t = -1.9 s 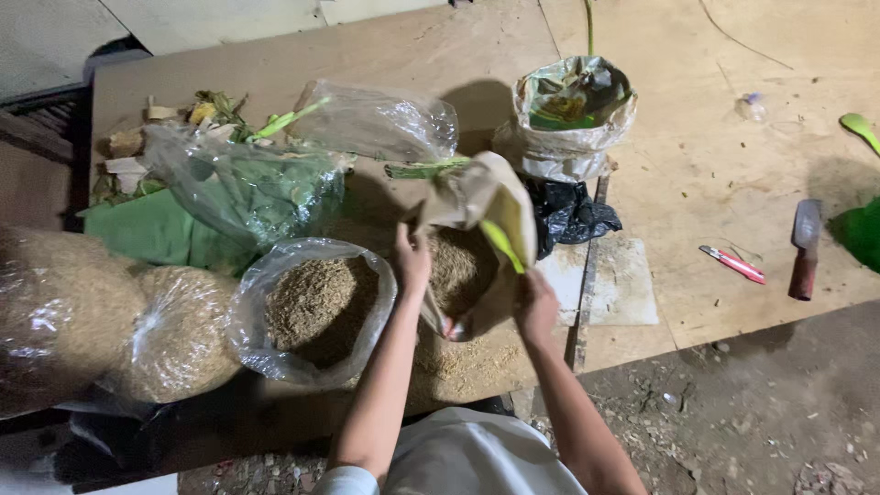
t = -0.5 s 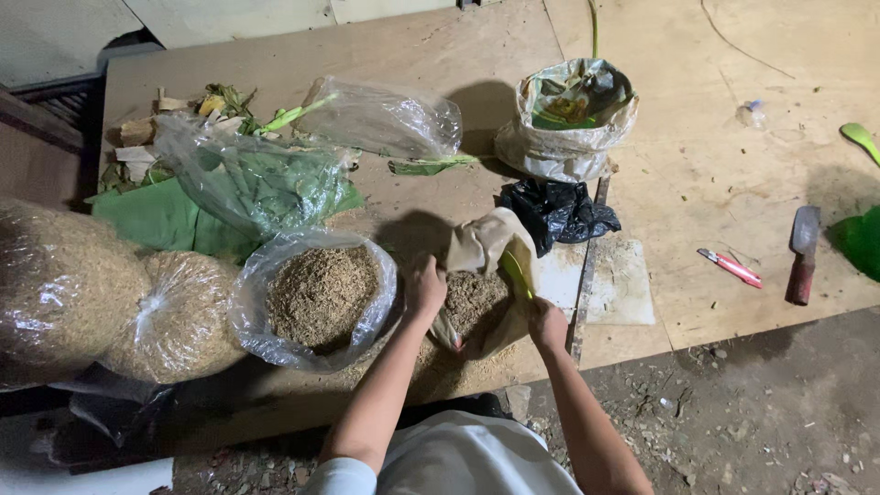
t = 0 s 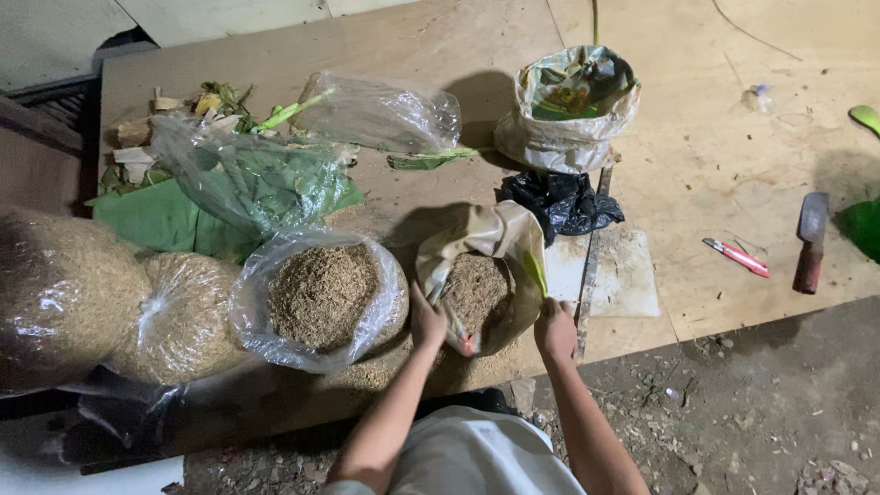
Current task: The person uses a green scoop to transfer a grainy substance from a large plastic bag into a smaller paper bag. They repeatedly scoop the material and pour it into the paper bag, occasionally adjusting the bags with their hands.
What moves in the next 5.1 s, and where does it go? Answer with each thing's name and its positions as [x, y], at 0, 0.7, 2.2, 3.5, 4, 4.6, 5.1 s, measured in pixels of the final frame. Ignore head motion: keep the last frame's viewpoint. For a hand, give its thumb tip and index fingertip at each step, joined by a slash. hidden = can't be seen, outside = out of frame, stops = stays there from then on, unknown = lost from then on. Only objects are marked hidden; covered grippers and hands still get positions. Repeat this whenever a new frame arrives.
green plastic scoop: [536, 275] [491, 298] [358, 256] [476, 298] [483, 287] [470, 283] [389, 244]
beige paper bag of grain: [480, 279] [472, 281] [444, 284] [472, 284] [471, 287] [469, 286] [469, 278]
open clear plastic bag of grain: [320, 298] [320, 298] [300, 295] [311, 297] stops
left hand: [440, 307]/[415, 288] [454, 324]/[437, 311] [377, 321]/[373, 310] [449, 314]/[433, 281] [439, 308]/[429, 285] [435, 321]/[427, 300] [422, 328]/[414, 318]
right hand: [545, 305]/[544, 301] [493, 308]/[501, 329] [385, 277]/[389, 274] [484, 318]/[482, 315] [494, 312]/[496, 304] [489, 308]/[484, 294] [418, 269]/[405, 245]

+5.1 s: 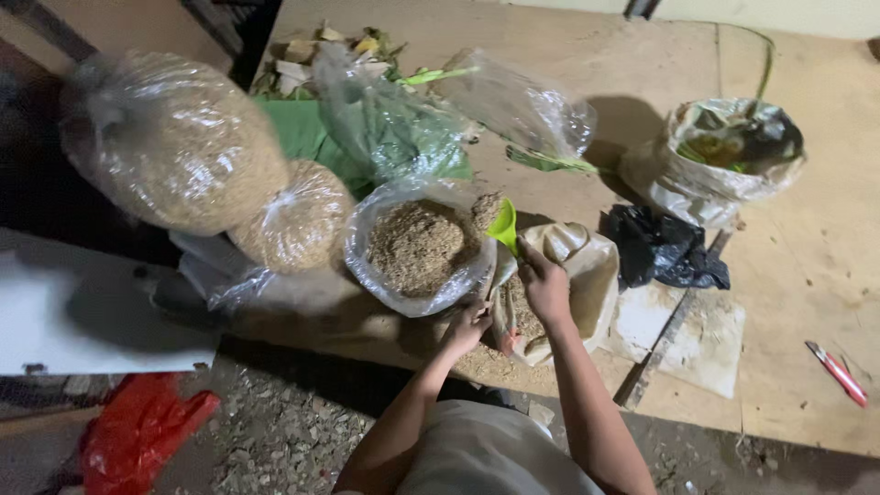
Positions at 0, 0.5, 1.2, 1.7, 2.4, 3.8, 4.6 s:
green plastic scoop: [505, 227] [428, 243] [469, 206] [527, 186] [530, 175] [563, 300] [555, 305]
left hand: [489, 319]/[482, 307] [493, 307]/[491, 288] [460, 295]/[460, 304] [383, 257]/[363, 252] [364, 232]/[367, 231] [515, 316]/[490, 285] [511, 308]/[492, 289]
right hand: [523, 260]/[520, 233] [474, 292]/[452, 254] [480, 247]/[488, 240] [513, 230]/[515, 234] [513, 222]/[510, 216] [563, 319]/[566, 323] [567, 315]/[564, 316]

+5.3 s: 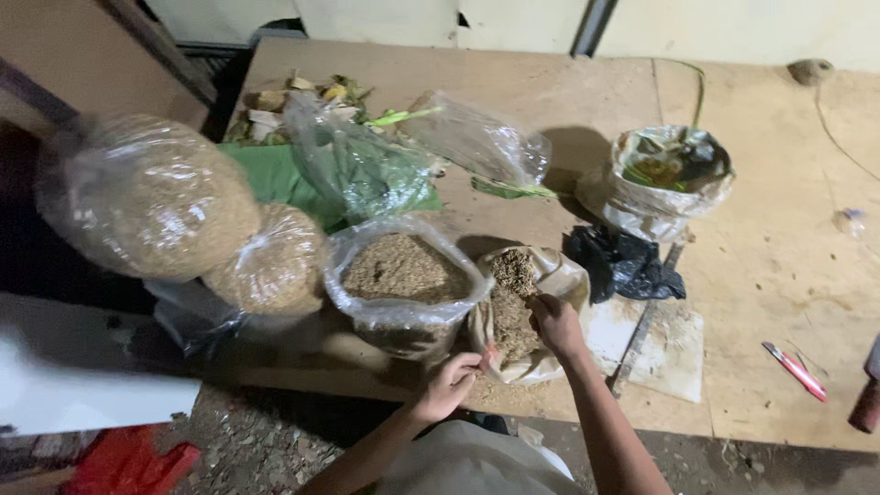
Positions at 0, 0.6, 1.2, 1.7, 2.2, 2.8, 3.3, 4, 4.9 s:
green plastic scoop: [523, 281] [427, 260] [525, 288] [550, 313] [527, 321] [523, 313] [531, 308] [512, 318] [484, 255]
beige paper bag of grain: [529, 312] [527, 312] [527, 312] [523, 307] [522, 308] [523, 307] [528, 300] [526, 297] [508, 306]
left hand: [473, 376]/[479, 361] [402, 302]/[405, 288] [464, 340]/[472, 329] [487, 338]/[461, 312] [488, 342]/[473, 317] [492, 337]/[473, 314] [493, 334]/[470, 306] [492, 339]/[489, 319] [414, 288]/[424, 277]
right hand: [534, 298]/[528, 309] [461, 296]/[461, 271] [532, 329]/[537, 311] [554, 340]/[561, 331] [533, 330]/[537, 332] [527, 323]/[528, 329] [535, 321]/[536, 320] [511, 334]/[513, 327] [489, 273]/[485, 276]

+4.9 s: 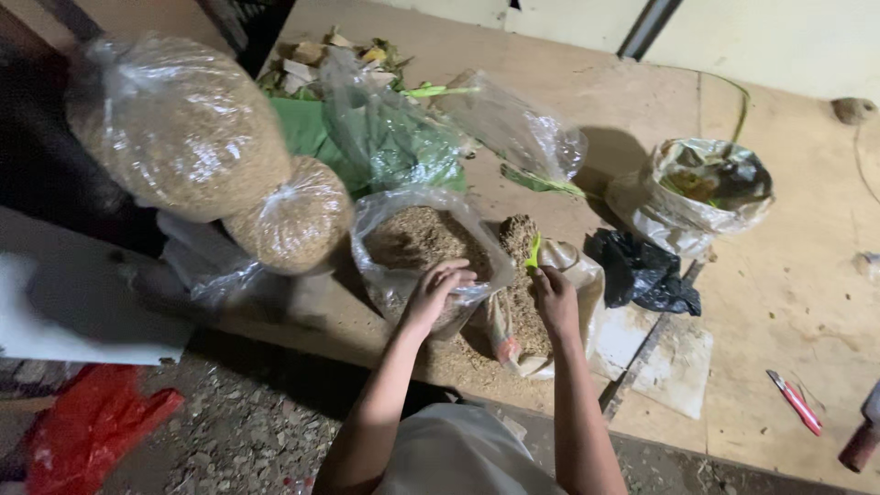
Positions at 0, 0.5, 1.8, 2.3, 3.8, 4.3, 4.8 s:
green plastic scoop: [532, 250] [464, 229] [532, 333] [544, 329] [496, 241] [437, 244] [479, 240]
left hand: [459, 271]/[468, 262] [413, 275]/[412, 257] [508, 333]/[501, 305] [511, 329]/[499, 298] [448, 264]/[453, 266] [397, 266]/[403, 267] [458, 264]/[463, 263]
right hand: [536, 268]/[529, 271] [482, 266]/[485, 255] [534, 340]/[532, 339] [549, 347]/[544, 338] [506, 270]/[505, 252] [464, 273]/[465, 277] [498, 276]/[498, 264]

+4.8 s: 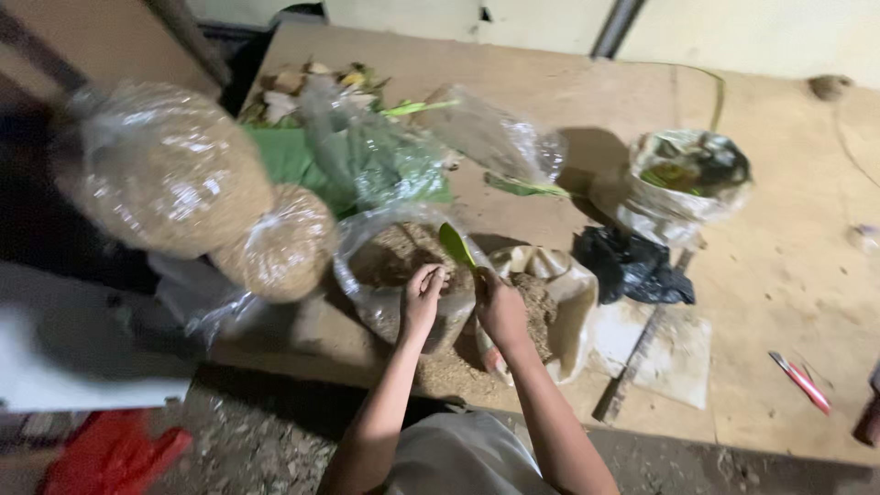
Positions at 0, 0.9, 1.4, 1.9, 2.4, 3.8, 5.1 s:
green plastic scoop: [457, 247] [533, 342] [522, 338] [536, 338] [566, 316] [498, 224] [523, 338]
left hand: [440, 273]/[445, 272] [505, 344]/[476, 310] [502, 346]/[482, 309] [520, 340]/[506, 309] [531, 302]/[537, 294] [464, 299]/[466, 282] [502, 320]/[489, 300]
right hand: [479, 281]/[478, 270] [543, 364]/[538, 362] [526, 352]/[518, 348] [545, 354]/[540, 344] [577, 336]/[570, 326] [510, 268]/[516, 247] [532, 347]/[523, 338]

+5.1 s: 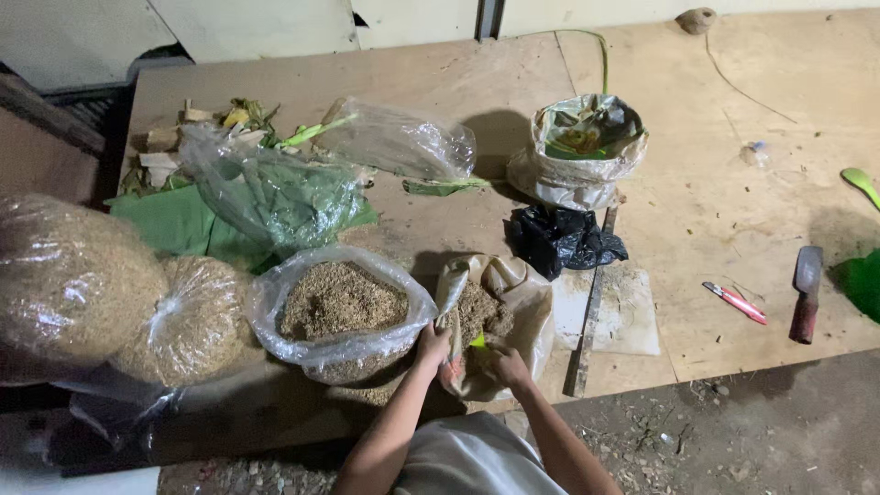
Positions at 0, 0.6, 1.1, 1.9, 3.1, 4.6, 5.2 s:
green plastic scoop: [477, 338] [495, 325] [509, 302] [384, 278] [493, 335] [504, 314] [405, 283]
left hand: [452, 327]/[436, 310] [470, 325]/[463, 327] [478, 302]/[480, 303] [326, 320]/[327, 319] [452, 354]/[427, 321] [466, 319]/[471, 304] [342, 330]/[343, 314]
right hand: [487, 346]/[477, 338] [506, 339]/[502, 326] [523, 321]/[518, 307] [408, 299]/[404, 282] [497, 363]/[498, 352] [514, 335]/[510, 325] [422, 302]/[414, 293]

